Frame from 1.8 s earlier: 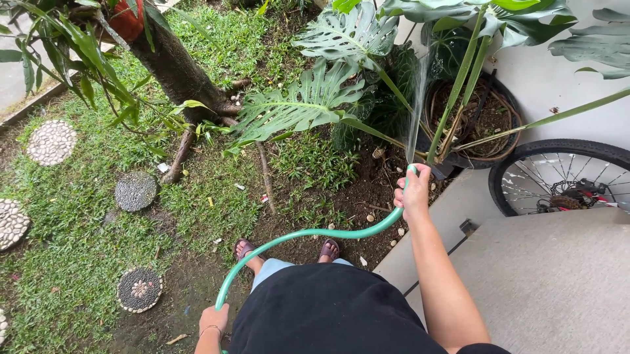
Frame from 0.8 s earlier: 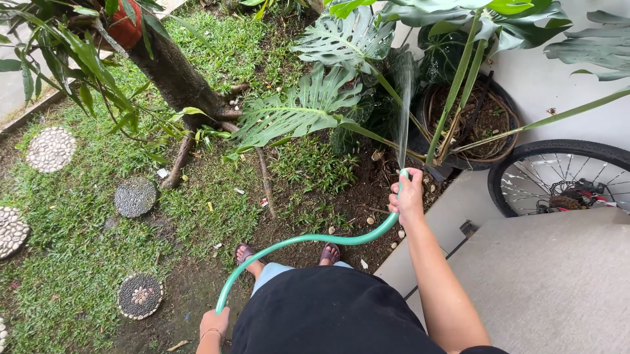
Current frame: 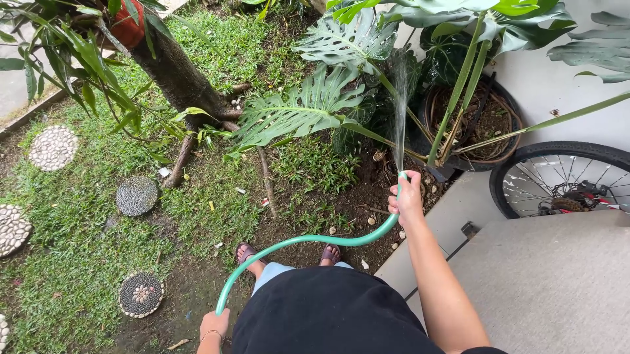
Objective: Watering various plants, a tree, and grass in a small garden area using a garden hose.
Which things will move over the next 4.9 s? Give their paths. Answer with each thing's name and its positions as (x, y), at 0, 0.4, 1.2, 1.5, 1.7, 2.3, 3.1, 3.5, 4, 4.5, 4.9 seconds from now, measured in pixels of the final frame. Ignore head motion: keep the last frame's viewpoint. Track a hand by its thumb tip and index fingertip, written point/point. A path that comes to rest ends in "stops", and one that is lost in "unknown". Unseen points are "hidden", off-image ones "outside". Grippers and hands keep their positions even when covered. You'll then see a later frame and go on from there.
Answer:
green garden hose: (315, 238) (316, 238) (317, 238) (320, 239) (323, 241) (324, 242) (325, 242) (324, 241) (324, 242) (338, 247) (349, 255)
left hand: (227, 308)/(227, 321) (228, 307)/(227, 320) (227, 306)/(227, 319) (229, 305)/(228, 319) (230, 305)/(229, 318) (229, 306)/(229, 318) (229, 304)/(229, 317) (230, 303)/(229, 316) (230, 305)/(228, 317) (232, 302)/(231, 315) (241, 298)/(239, 310)
right hand: (402, 178)/(401, 177) (403, 178)/(402, 177) (407, 181)/(406, 179) (418, 185)/(417, 183) (424, 188)/(423, 186) (426, 192)/(424, 191) (427, 193)/(425, 192) (427, 193)/(425, 192) (426, 194)/(425, 192) (449, 197)/(447, 196) (468, 212)/(466, 209)

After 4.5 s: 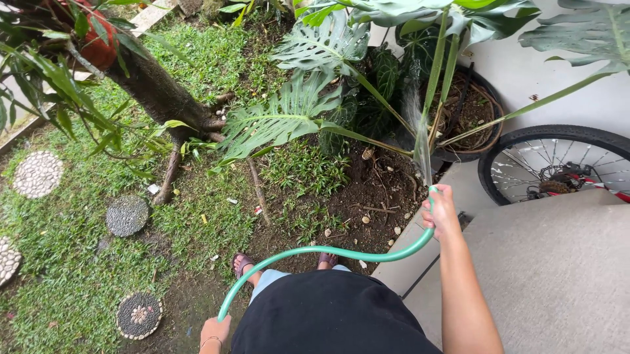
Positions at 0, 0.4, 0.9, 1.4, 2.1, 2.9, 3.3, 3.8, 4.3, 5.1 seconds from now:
green garden hose: (330, 250) (341, 257) (345, 256) (346, 255) (345, 255) (351, 254) (353, 251) (353, 252) stops
left hand: (229, 314)/(229, 328) (237, 310)/(236, 322) (241, 316)/(238, 329) (243, 317)/(242, 329) stops
right hand: (433, 192)/(432, 190) (453, 205)/(452, 201) (452, 196)/(450, 194) (452, 195)/(449, 193) (451, 196)/(448, 193) (465, 194)/(463, 191) (470, 189)/(468, 186) (473, 192)/(471, 189) (467, 197)/(465, 195) (467, 197)/(465, 194)

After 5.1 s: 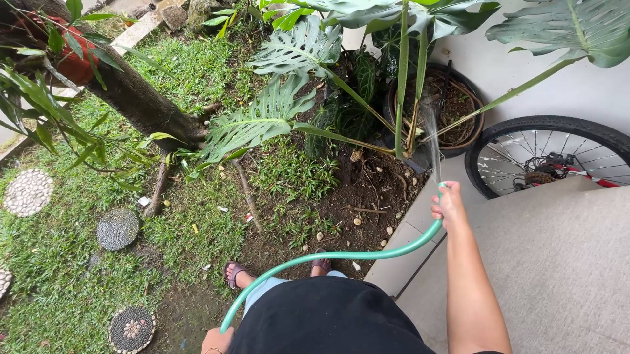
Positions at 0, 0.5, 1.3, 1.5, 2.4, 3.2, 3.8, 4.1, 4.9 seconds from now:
right hand: (444, 189)/(442, 186) (440, 188)/(438, 186) (433, 188)/(430, 186) (430, 185)/(427, 182) (423, 178)/(421, 176) (426, 179)/(423, 177) (432, 186)/(430, 183) (439, 186)/(436, 183) (441, 179)/(437, 177)

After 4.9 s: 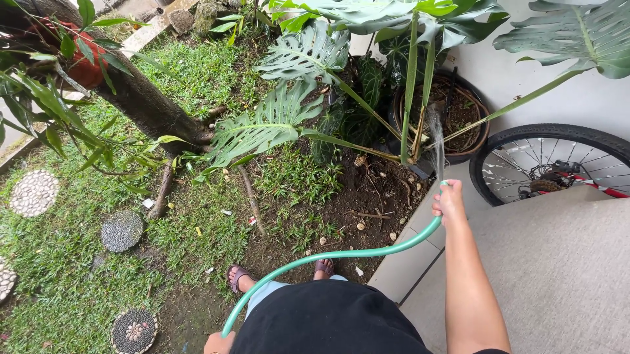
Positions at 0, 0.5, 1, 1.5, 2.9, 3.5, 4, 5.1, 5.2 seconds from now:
right hand: (447, 187)/(443, 184) (447, 187)/(443, 184) (445, 188)/(442, 186) (440, 190)/(436, 188) (431, 179)/(428, 178) (431, 181)/(427, 180) (431, 182)/(428, 181) (445, 184)/(442, 182) (445, 183)/(443, 182)

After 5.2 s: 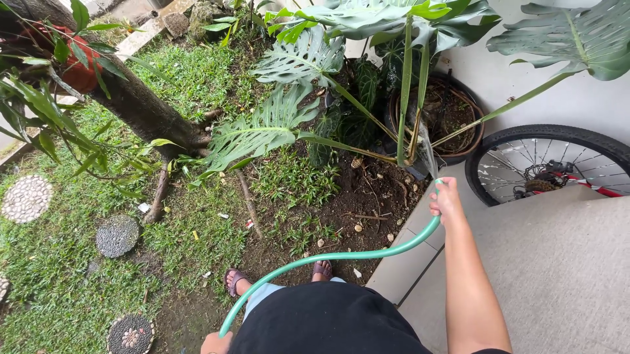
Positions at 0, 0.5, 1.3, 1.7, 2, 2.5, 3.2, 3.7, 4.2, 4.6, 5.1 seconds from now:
right hand: (441, 185)/(439, 183) (441, 184)/(438, 183) (431, 183)/(428, 182) stops

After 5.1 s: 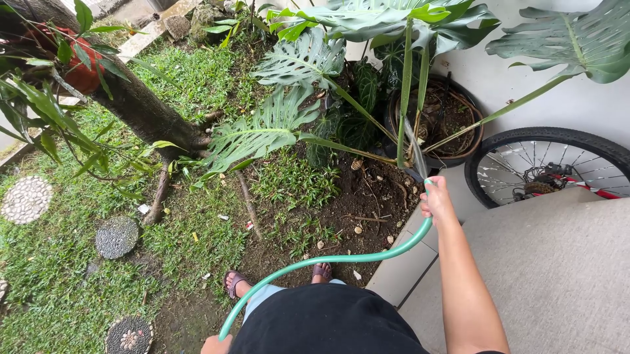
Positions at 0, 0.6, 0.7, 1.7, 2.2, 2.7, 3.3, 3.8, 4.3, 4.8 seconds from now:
green garden hose: (328, 259) (329, 260) (329, 260) (339, 250) (337, 251) (336, 254) (333, 257) (333, 257) (296, 269) (245, 301)
left hand: (232, 334)/(229, 345) (233, 336)/(231, 347) (233, 336)/(231, 347) (234, 334)/(232, 344) (235, 335)/(232, 344) (235, 335)/(233, 345) (235, 337)/(233, 347) (234, 335)/(232, 345) (232, 351)/outside outside
right hand: (430, 184)/(427, 184) (430, 186)/(428, 185) (430, 186)/(429, 185) (449, 174)/(449, 171) (443, 171)/(442, 167) (446, 180)/(444, 178) (437, 183)/(436, 180) (438, 183)/(436, 180) (349, 194)/(347, 194) (321, 244)/(320, 244)

